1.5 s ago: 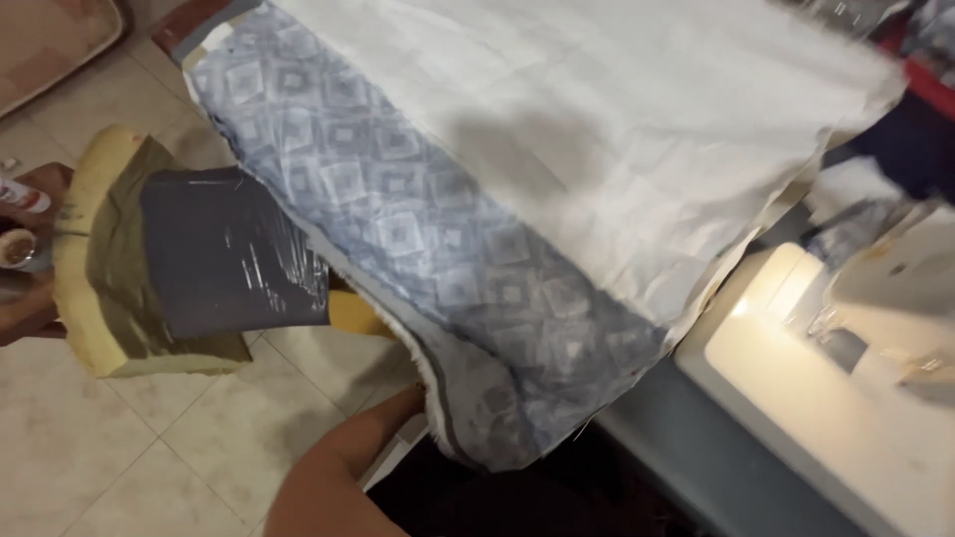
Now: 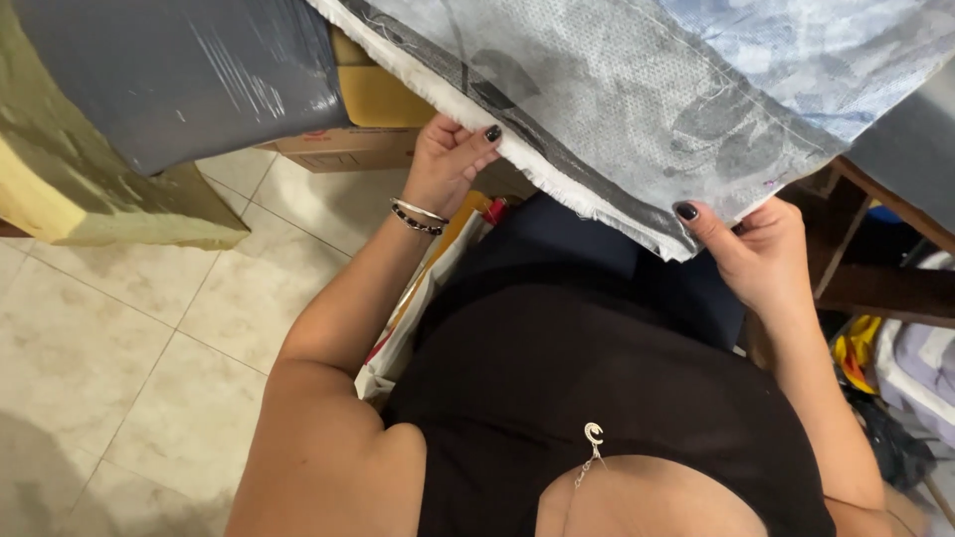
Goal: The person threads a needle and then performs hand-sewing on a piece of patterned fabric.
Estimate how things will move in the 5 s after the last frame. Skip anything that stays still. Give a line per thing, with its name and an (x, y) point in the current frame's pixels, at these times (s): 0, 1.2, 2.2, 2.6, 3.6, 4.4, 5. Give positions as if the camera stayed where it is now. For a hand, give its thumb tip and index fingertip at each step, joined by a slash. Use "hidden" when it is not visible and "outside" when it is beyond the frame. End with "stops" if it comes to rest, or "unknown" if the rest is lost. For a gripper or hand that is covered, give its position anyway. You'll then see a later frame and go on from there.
grey and blue patterned fabric: (642, 97) (649, 139) (627, 133) (608, 128) (629, 133) (641, 132) (657, 127)
thin white thread: hidden hidden (607, 230) (649, 267) (687, 279) (681, 280) (695, 275)
left hand: (490, 137)/(478, 126) (594, 201)/(587, 196) (475, 232)/(486, 212) (636, 246)/(636, 234) (685, 287)/(674, 291) (674, 275)/(675, 275) (663, 266)/(668, 262)
right hand: (688, 209)/(690, 205) (668, 230)/(674, 241) (649, 247)/(657, 252) (662, 276)/(665, 267) (687, 266)/(686, 267) (679, 261)/(678, 258) (730, 280)/(721, 279)

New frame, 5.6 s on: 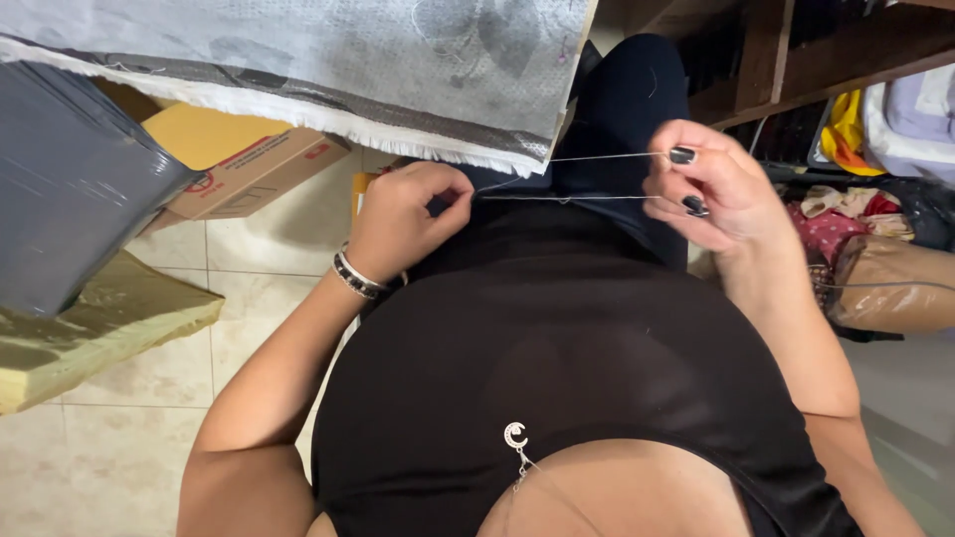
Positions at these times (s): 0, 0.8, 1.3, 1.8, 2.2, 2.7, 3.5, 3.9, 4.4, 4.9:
grey and blue patterned fabric: (388, 67) (388, 67) (398, 71) (396, 71) (362, 73) (344, 34) (366, 76) (369, 67) (377, 70) (377, 70)
thin white thread: (575, 197) (560, 264) (502, 219) (550, 247) (586, 310) (465, 259) (509, 224) (527, 203) (527, 227) (516, 271)
left hand: (468, 195)/(467, 195) (546, 197)/(562, 203) (473, 205)/(485, 208) (498, 173)/(511, 185) (534, 265)/(567, 223) (473, 249)/(483, 257) (482, 249)/(498, 279) (502, 222)/(500, 275) (507, 248)/(508, 276) (512, 313)/(511, 320)
right hand: (672, 157)/(661, 168) (599, 304)/(579, 300) (490, 213)/(507, 209) (609, 264)/(592, 268) (672, 335)/(665, 338) (612, 193)/(604, 177) (542, 193)/(540, 194) (555, 180)/(563, 190) (563, 161)/(557, 170) (542, 270)/(507, 255)

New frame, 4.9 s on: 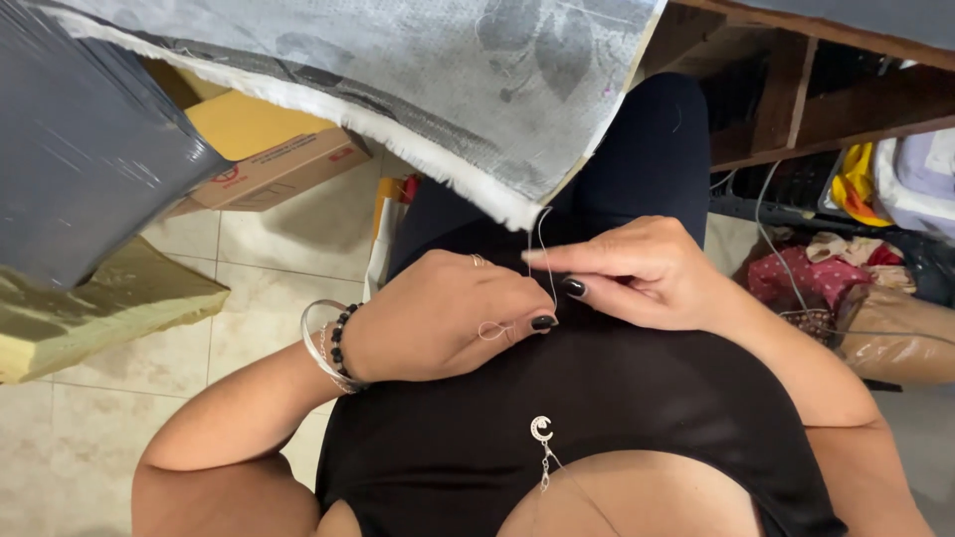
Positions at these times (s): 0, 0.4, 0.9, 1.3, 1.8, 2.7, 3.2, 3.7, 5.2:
grey and blue patterned fabric: (440, 82) (440, 81) (446, 81) (448, 83) (452, 89) (452, 89) (452, 89) (456, 85) (491, 115)
thin white thread: (548, 276) (532, 236) (531, 224) (542, 242) (555, 263) (557, 278) (594, 287) (650, 206) (559, 229)
left hand: (543, 314)/(539, 323) (545, 263)/(523, 317) (531, 230)/(499, 271) (557, 271)/(508, 297) (566, 292)/(509, 297) (551, 272)/(537, 295) (534, 391)/(534, 359) (537, 199)/(550, 185) (547, 205)/(521, 219)
right hand: (571, 278)/(540, 261) (569, 268)/(541, 214) (578, 240)/(545, 214) (569, 262)/(545, 224) (564, 299)/(569, 272) (615, 262)/(620, 252) (606, 252)/(595, 239) (726, 213)/(715, 222) (611, 201)/(606, 189)

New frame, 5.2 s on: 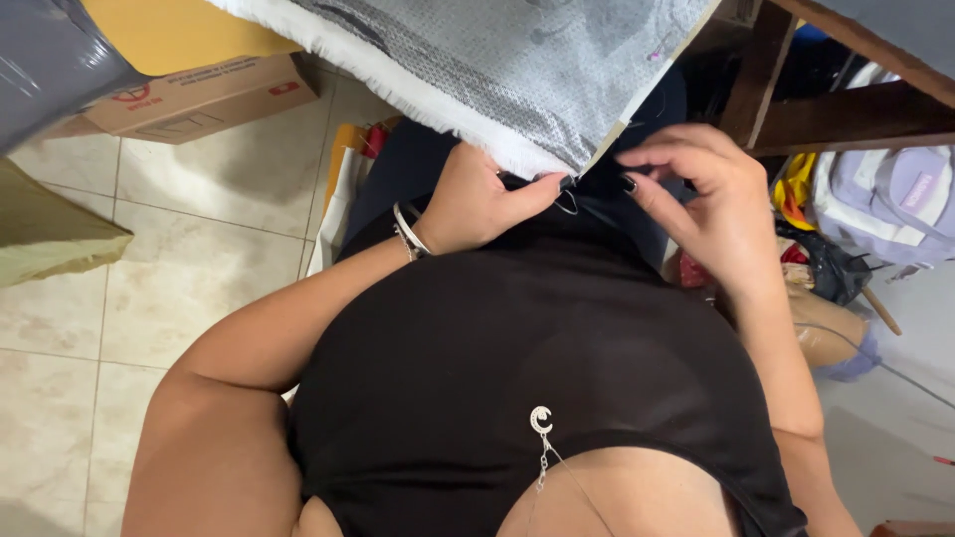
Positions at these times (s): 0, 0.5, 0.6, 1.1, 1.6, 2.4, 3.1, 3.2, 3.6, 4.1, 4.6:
grey and blue patterned fabric: (515, 63) (512, 59) (511, 60) (503, 60) (505, 58) (518, 60) (510, 55) (513, 57) (511, 56) (501, 60) (492, 46)
thin white thread: (569, 204) (575, 203) (574, 203) (584, 195) (626, 126) (582, 197) (580, 211) (578, 221) (595, 212) (582, 186) (588, 186)
left hand: (560, 176)/(529, 189) (558, 179)/(544, 184) (555, 179)/(547, 183) (557, 180)/(556, 167) (560, 179)/(527, 184) (559, 188)/(553, 174) (555, 179)/(538, 168) (556, 179)/(540, 166) (553, 182)/(538, 178) (556, 185)/(530, 184) (549, 188)/(532, 176)
right hand: (625, 179)/(622, 165) (587, 182)/(593, 178) (587, 182)/(592, 177) (618, 162)/(621, 160) (688, 148)/(699, 109) (589, 221)/(595, 214) (595, 255)/(593, 255) (602, 254)/(600, 255) (632, 195)/(628, 194) (600, 189)/(603, 188) (603, 190)/(606, 190)

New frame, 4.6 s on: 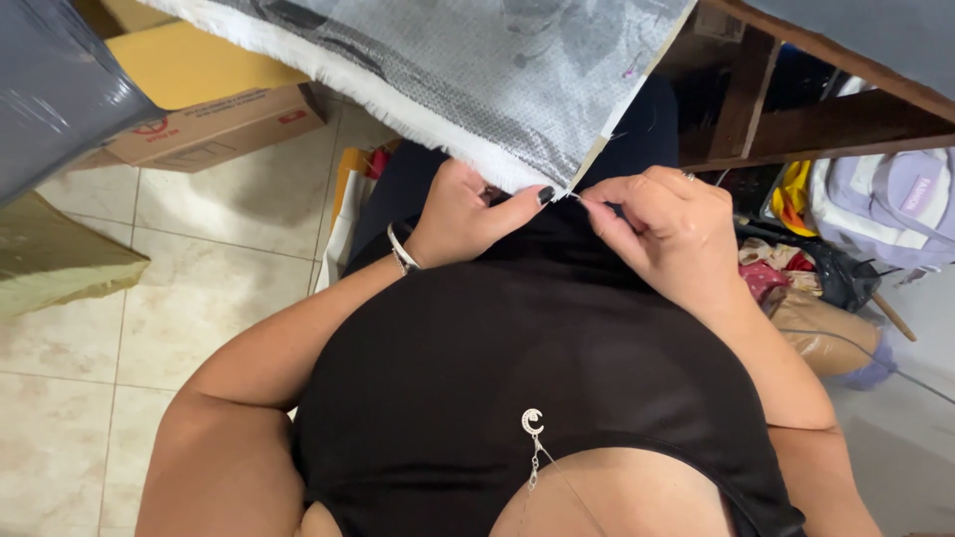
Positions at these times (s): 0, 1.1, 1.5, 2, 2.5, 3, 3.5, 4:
right hand: (590, 200)/(593, 200) (575, 197)/(574, 188) (573, 195)/(578, 197) (594, 205)/(597, 202) (589, 206)/(595, 197) (582, 229)/(584, 222) (569, 195)/(577, 188) (575, 195)/(582, 193)

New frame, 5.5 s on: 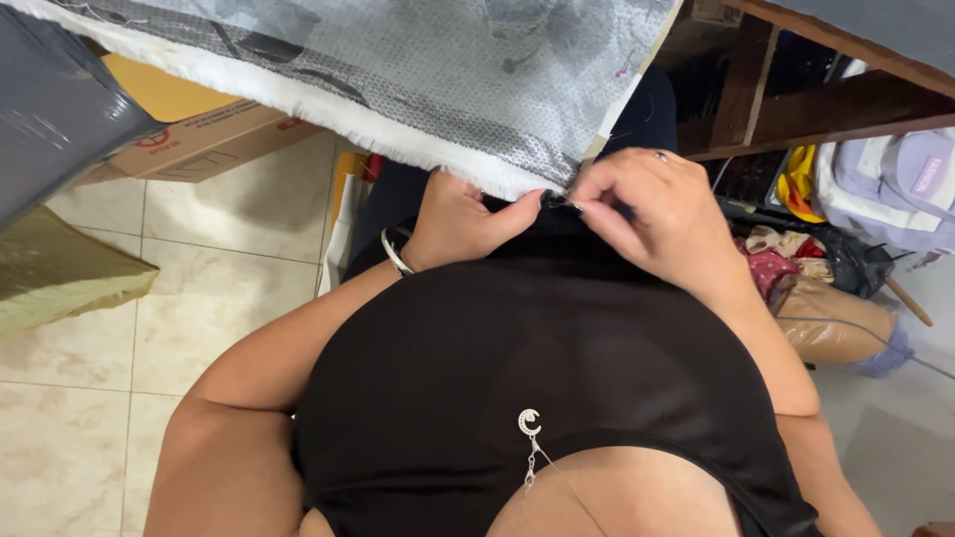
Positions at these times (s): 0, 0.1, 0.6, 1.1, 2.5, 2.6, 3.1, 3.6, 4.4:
grey and blue patterned fabric: (445, 75) (446, 74) (445, 72) (444, 72) (440, 73) (439, 73) (448, 78) (466, 84) (467, 84)
left hand: (539, 203)/(524, 178) (538, 202)/(523, 175) (547, 201)/(538, 166) (540, 202)/(529, 174) (538, 205)/(526, 170) (539, 204)/(526, 170) (535, 207)/(518, 186) (546, 195)/(517, 196) (542, 200)/(512, 194)
right hand: (569, 201)/(580, 196) (570, 214)/(589, 202) (562, 188)/(571, 186) (561, 199)/(575, 193) (557, 205)/(572, 194) (554, 196)/(564, 190) (563, 214)/(580, 200) (565, 220)/(582, 207) (559, 201)/(571, 196)

